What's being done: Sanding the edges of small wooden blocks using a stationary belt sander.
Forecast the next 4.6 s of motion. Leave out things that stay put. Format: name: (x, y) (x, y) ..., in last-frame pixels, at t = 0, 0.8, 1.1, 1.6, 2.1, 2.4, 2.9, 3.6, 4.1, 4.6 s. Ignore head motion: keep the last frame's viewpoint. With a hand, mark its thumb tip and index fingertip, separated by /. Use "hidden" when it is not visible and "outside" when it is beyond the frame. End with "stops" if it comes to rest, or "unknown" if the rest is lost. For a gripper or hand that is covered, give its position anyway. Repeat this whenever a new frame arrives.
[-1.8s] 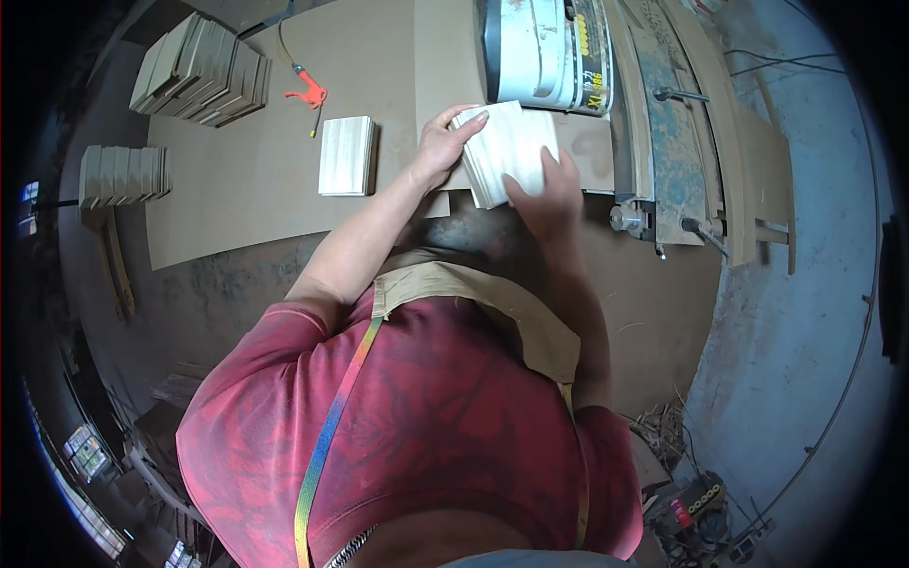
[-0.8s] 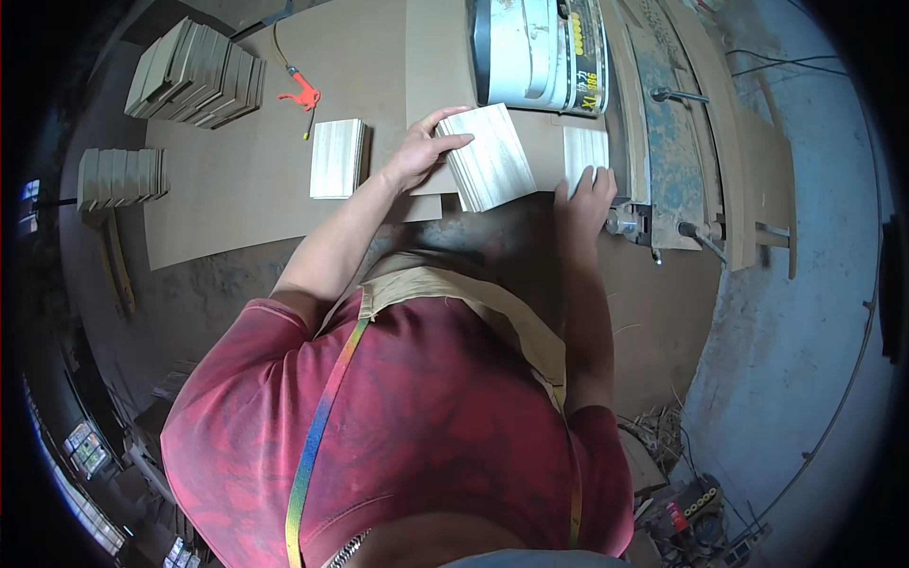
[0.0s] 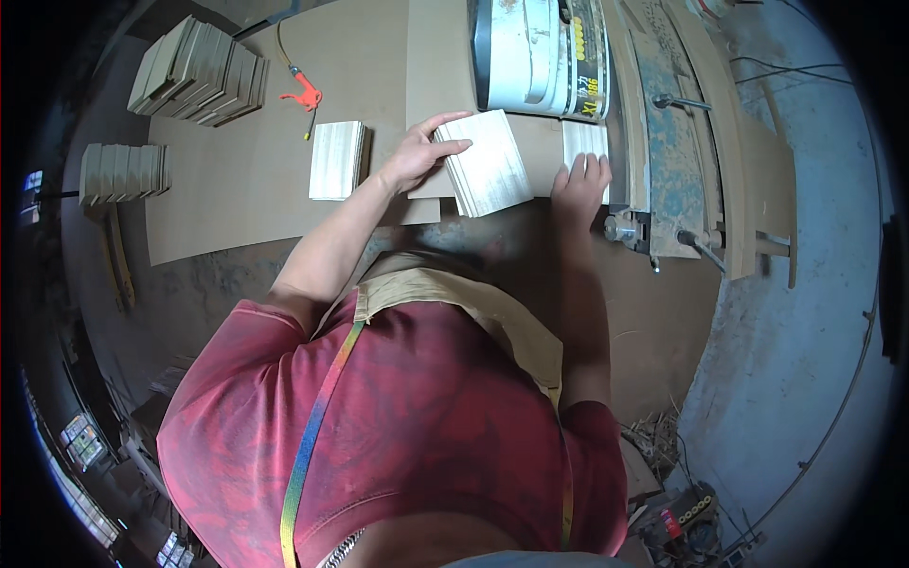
small pale wooden block: hidden (525, 155) (585, 146) hidden hidden hidden hidden hidden hidden hidden
small pale wooden block: hidden hidden hidden (567, 175) (583, 133) hidden hidden hidden hidden hidden
small pale wooden block: hidden hidden hidden hidden hidden (517, 160) (587, 143) hidden hidden hidden
small pale wooden block: hidden hidden hidden hidden hidden hidden hidden hidden (586, 152) (582, 125)
left hand: (470, 138)/(472, 118) (463, 141)/(465, 122) (466, 146)/(467, 127) (466, 139)/(467, 123) (471, 137)/(469, 120) (468, 137)/(467, 121) (473, 142)/(468, 127) (471, 134)/(468, 122) (462, 131)/(465, 124) (465, 115)/(467, 123)
right hand: (566, 164)/(583, 152) (503, 192)/(531, 168) (566, 159)/(582, 147) (533, 197)/(566, 180) (482, 172)/(506, 151) (503, 189)/(532, 168) (520, 149)/(543, 132) (529, 146)/(554, 125) (561, 172)/(579, 154) (466, 182)/(495, 146)

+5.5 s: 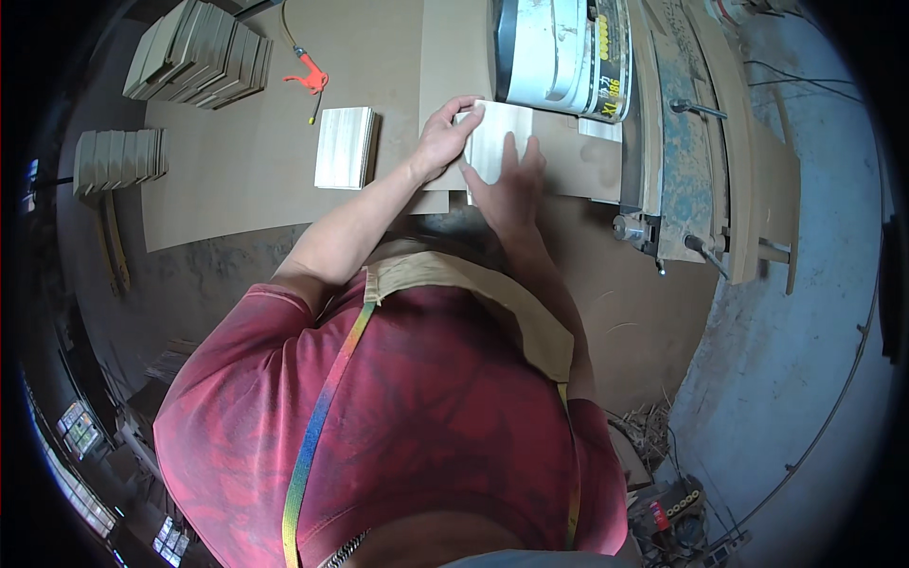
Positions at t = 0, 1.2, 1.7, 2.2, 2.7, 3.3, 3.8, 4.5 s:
stack of pale wooden blocks: (493, 148) (498, 155) (500, 154) (488, 152) (482, 142) (474, 137) (479, 146) (491, 151)
small pale wooden block: hidden (600, 167) (600, 131) hidden hidden hidden hidden hidden
small pale wooden block: hidden hidden (522, 142) (599, 143) hidden hidden hidden hidden
small pale wooden block: hidden hidden hidden hidden (595, 165) (599, 126) hidden hidden
small pale wooden block: hidden hidden hidden hidden hidden hidden (552, 160) (599, 144)
left hand: (481, 121)/(482, 101) (487, 131)/(479, 118) (489, 129)/(481, 119) (472, 127)/(472, 116) (465, 123)/(467, 106) (456, 130)/(460, 114) (448, 131)/(455, 109) (459, 147)/(465, 119)
right hand: (476, 173)/(507, 141) (577, 185)/(587, 168) (499, 166)/(530, 144) (565, 140)/(590, 129) (566, 185)/(594, 168) (469, 173)/(490, 146) (530, 190)/(550, 172) (581, 147)/(598, 136)

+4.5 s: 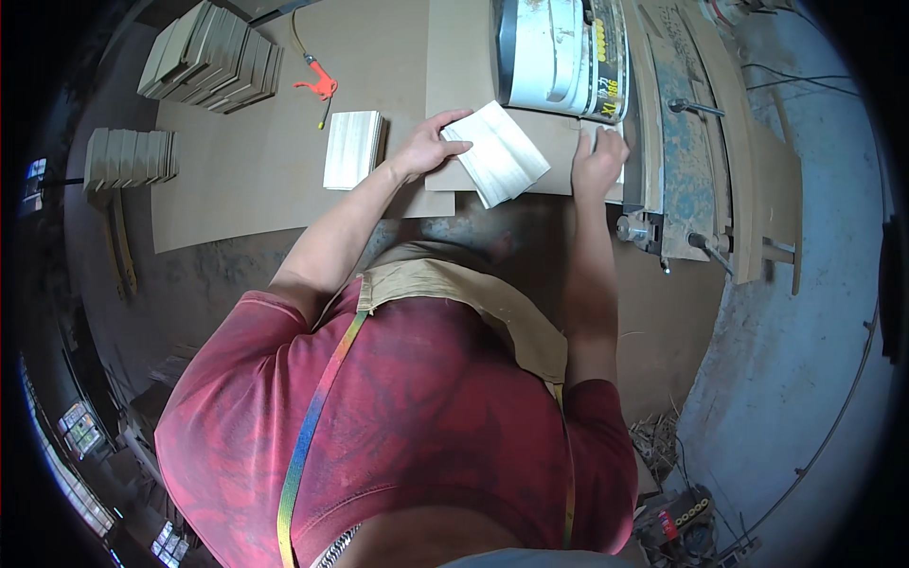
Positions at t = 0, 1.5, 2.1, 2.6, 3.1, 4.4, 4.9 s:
stack of pale wooden blocks: (496, 153) (512, 163) (495, 160) (491, 161) (500, 159) stops
small pale wooden block: hidden hidden (602, 160) (600, 131) hidden hidden hidden
small pale wooden block: hidden hidden hidden (525, 154) (599, 147) hidden hidden
left hand: (464, 149)/(469, 123) (493, 151)/(486, 130) (475, 149)/(476, 123) (479, 140)/(471, 124) (478, 141)/(473, 126) (465, 130)/(463, 127) (470, 134)/(463, 140)
right hand: (584, 149)/(600, 138) (561, 154)/(575, 142) (583, 182)/(603, 171) (516, 185)/(538, 163) (572, 134)/(595, 124) (568, 192)/(590, 177) (583, 176)/(604, 165)

